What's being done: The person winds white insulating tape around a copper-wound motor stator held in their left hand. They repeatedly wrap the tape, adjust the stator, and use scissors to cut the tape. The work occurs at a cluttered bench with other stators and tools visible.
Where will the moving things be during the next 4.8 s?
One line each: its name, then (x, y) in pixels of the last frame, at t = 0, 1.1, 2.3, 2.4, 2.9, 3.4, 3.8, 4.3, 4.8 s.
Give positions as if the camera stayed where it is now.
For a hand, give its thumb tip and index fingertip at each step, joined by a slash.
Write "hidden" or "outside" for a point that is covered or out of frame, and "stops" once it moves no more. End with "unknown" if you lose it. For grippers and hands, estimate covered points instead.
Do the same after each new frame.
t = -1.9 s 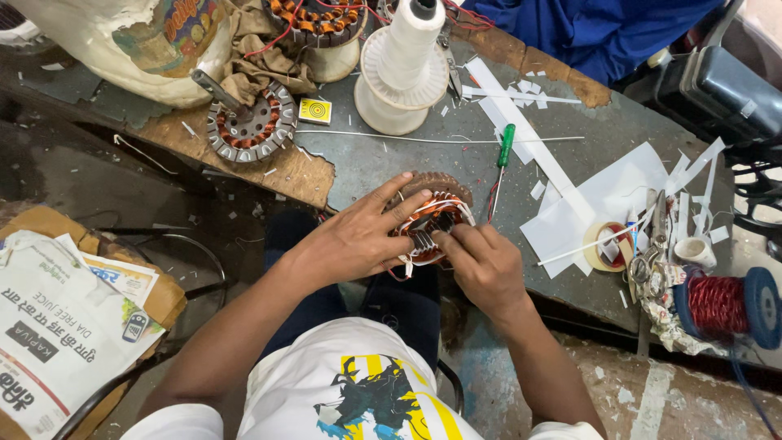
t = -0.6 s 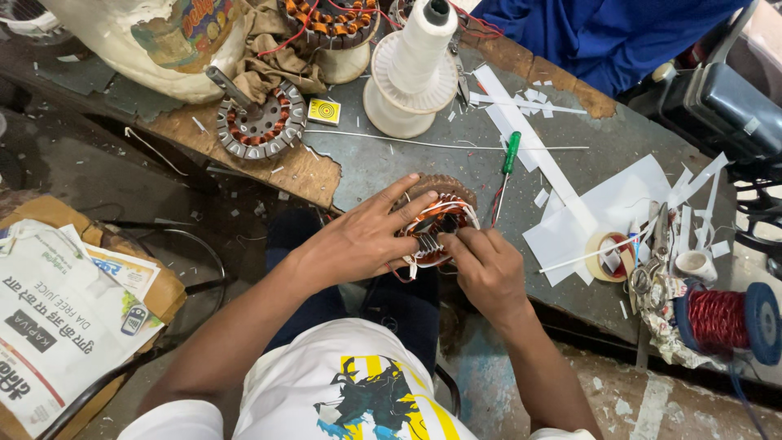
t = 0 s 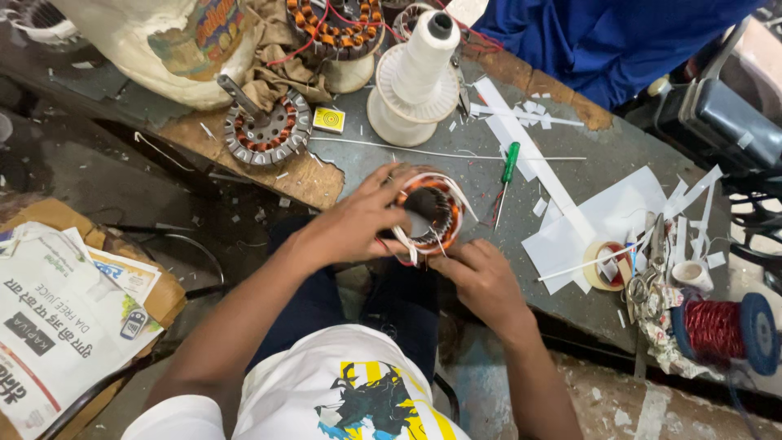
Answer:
thin white binding tape: (434, 252) (446, 323) (432, 275) (440, 267) (441, 259) (435, 269) (418, 303) (446, 299) (459, 270)
left hand: (403, 254)/(403, 226) (387, 245)/(420, 234) (396, 248)/(426, 239) (400, 248)/(424, 239) (424, 247)/(422, 236) (422, 253)/(424, 234) (405, 247)/(417, 233) (404, 241)/(434, 213) (405, 238)/(436, 213)
right hand: (452, 267)/(429, 257) (469, 426)/(456, 420) (424, 298)/(424, 296) (445, 282)/(436, 280) (478, 280)/(462, 289) (443, 285)/(433, 292) (479, 392)/(478, 386) (499, 272)/(496, 256) (467, 206)/(450, 195)

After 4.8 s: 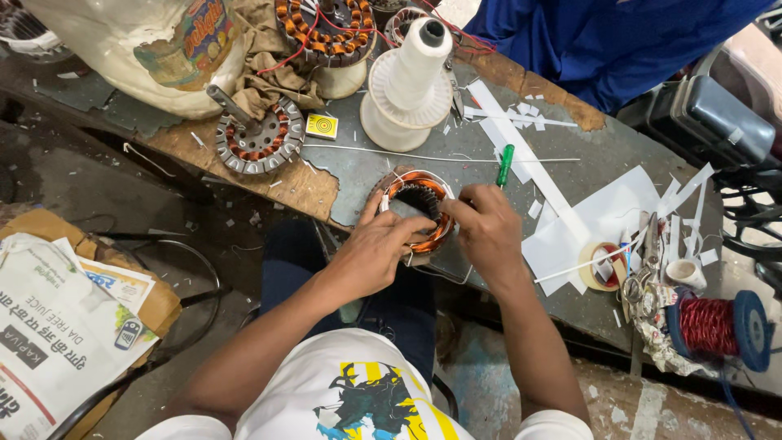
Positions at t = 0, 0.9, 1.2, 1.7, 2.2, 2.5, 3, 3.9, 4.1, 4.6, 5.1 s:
thin white binding tape: (455, 279) (440, 263) (448, 325) (446, 331) (444, 341) (442, 326) (441, 271) (422, 298) (425, 305) (417, 305) (406, 300)
left hand: (399, 246)/(431, 221) (402, 249)/(427, 238) (402, 251)/(423, 242) (397, 252)/(423, 242) (396, 252)/(421, 245) (397, 257)/(425, 247) (400, 256)/(427, 245) (402, 252)/(428, 243) (401, 254)/(428, 245) (377, 250)/(403, 245) (404, 262)/(407, 250)
right hand: (461, 214)/(445, 203) (460, 321)/(463, 329) outside outside outside (452, 380)/(441, 374) (438, 277)/(454, 270) (405, 329)/(402, 324) (407, 348)/(408, 337) (444, 360)/(432, 359) (430, 309)/(419, 319)

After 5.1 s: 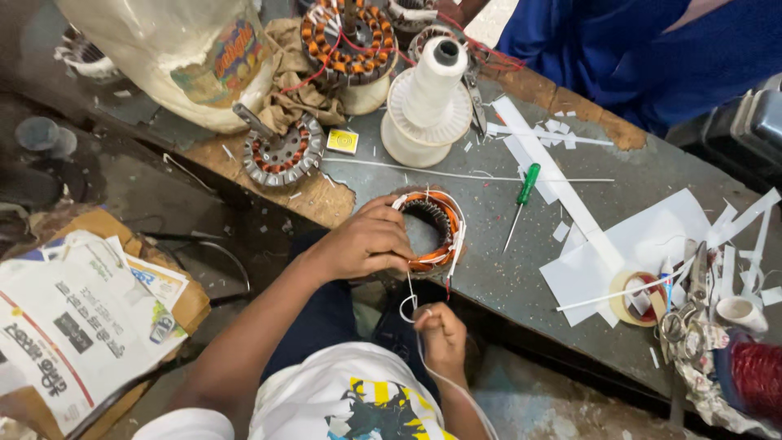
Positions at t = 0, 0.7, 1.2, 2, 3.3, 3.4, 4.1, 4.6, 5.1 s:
thin white binding tape: (412, 310) (429, 326) (411, 327) (418, 332) (424, 297) (425, 294) (436, 301) (413, 280) (436, 278)
left hand: (405, 271)/(409, 259) (401, 264)/(417, 248) (395, 260)/(425, 248) (399, 260)/(431, 241) (397, 253)/(424, 224) (392, 254)/(424, 220) (396, 253)/(420, 227) (393, 255)/(423, 226) (398, 254)/(425, 231)
right hand: (436, 322)/(425, 331) (423, 348)/(413, 322) (473, 364)/(467, 352) outside (453, 249)/(432, 230) (462, 244)/(442, 225) (459, 223)/(441, 213) (443, 271)/(423, 255) (434, 312)/(433, 294)

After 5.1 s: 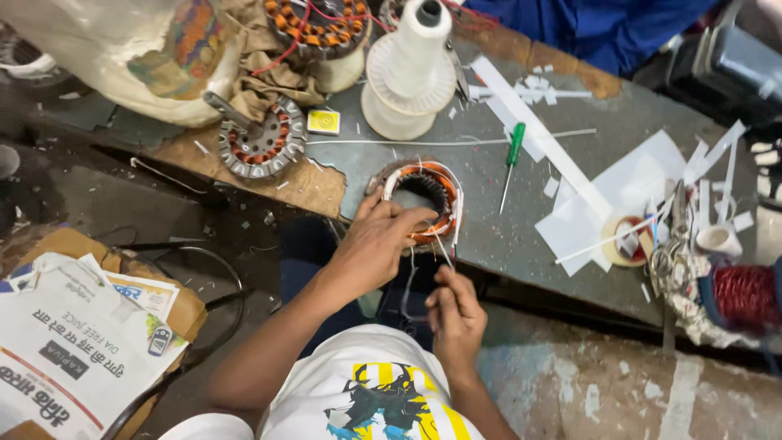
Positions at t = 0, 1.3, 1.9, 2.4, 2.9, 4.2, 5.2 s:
thin white binding tape: (440, 259) (423, 250) (427, 281) (449, 295) (432, 268) (433, 268) (410, 254)
left hand: (403, 240)/(429, 213) (397, 242)/(431, 211) (397, 241)/(425, 218) (404, 239)/(424, 233) (401, 238)/(423, 233) (404, 252)/(425, 258) (403, 241)/(416, 232)
right hand: (442, 292)/(439, 274) (425, 265)/(424, 258) (430, 342)/(428, 344) (463, 332)/(462, 322) (450, 261)/(447, 257) (483, 269)/(471, 266) (404, 271)/(424, 259)

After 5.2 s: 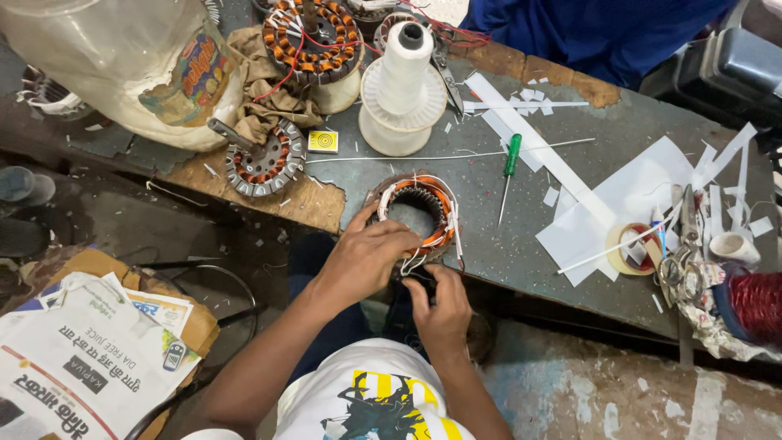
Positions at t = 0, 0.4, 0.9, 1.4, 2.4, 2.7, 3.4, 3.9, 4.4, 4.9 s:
thin white binding tape: (412, 264) (404, 276) (436, 298) (432, 301) (432, 290) (429, 265) (427, 271) (389, 271) (395, 268) (393, 262)
left hand: (404, 251)/(415, 243) (394, 250)/(417, 235) (403, 252)/(419, 246) (396, 258)/(419, 250) (396, 260)/(419, 252) (416, 267)/(416, 255) (422, 261)/(418, 251) (387, 256)/(407, 245) (406, 278)/(400, 257) (388, 263)/(396, 249)
right hand: (409, 281)/(428, 269) (395, 301)/(399, 294) (449, 342)/(447, 323) (432, 253)/(426, 237) (434, 315)/(427, 323) (461, 287)/(447, 290) (429, 296)/(424, 298) (364, 292)/(367, 290) (368, 295)/(367, 285) (373, 298)/(374, 289)

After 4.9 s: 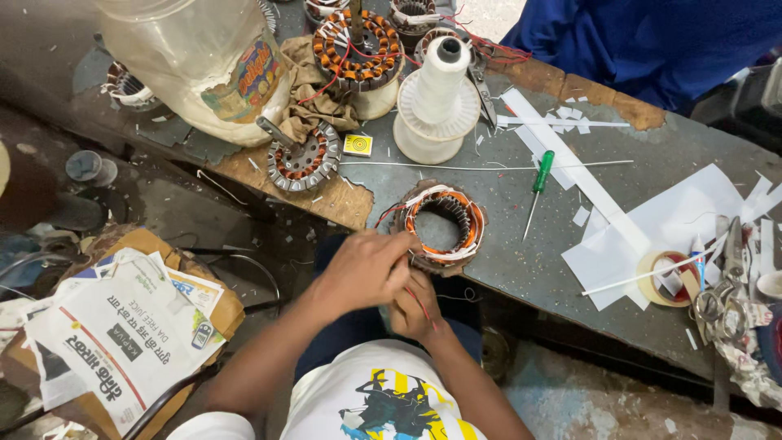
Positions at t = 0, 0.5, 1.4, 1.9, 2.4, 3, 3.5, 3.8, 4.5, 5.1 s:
copper-wound ring stator: (440, 226) (443, 233) (438, 232) (436, 234) (438, 235) (435, 238) (432, 229) (442, 235) (453, 252) (436, 233)
thin white binding tape: (409, 265) (406, 270) (452, 318) (424, 295) (480, 321) (458, 342) (427, 289) (435, 287) (447, 298) (435, 291)
left hand: (403, 263)/(412, 250) (394, 261)/(421, 251) (395, 259)/(433, 262) (394, 261)/(429, 264) (394, 263)/(432, 266) (402, 269)/(428, 234) (400, 261)/(419, 226) (408, 269)/(415, 245) (421, 288)/(428, 275) (412, 267)/(415, 242)
right hand: (388, 298)/(389, 289) (388, 311)/(393, 309) (553, 347)/(546, 348) (428, 332)/(423, 316) (566, 355)/(557, 342) (555, 359)/(546, 349) (497, 343)/(493, 331) (503, 309)/(504, 297) (482, 277)/(473, 265) (469, 293)/(446, 281)

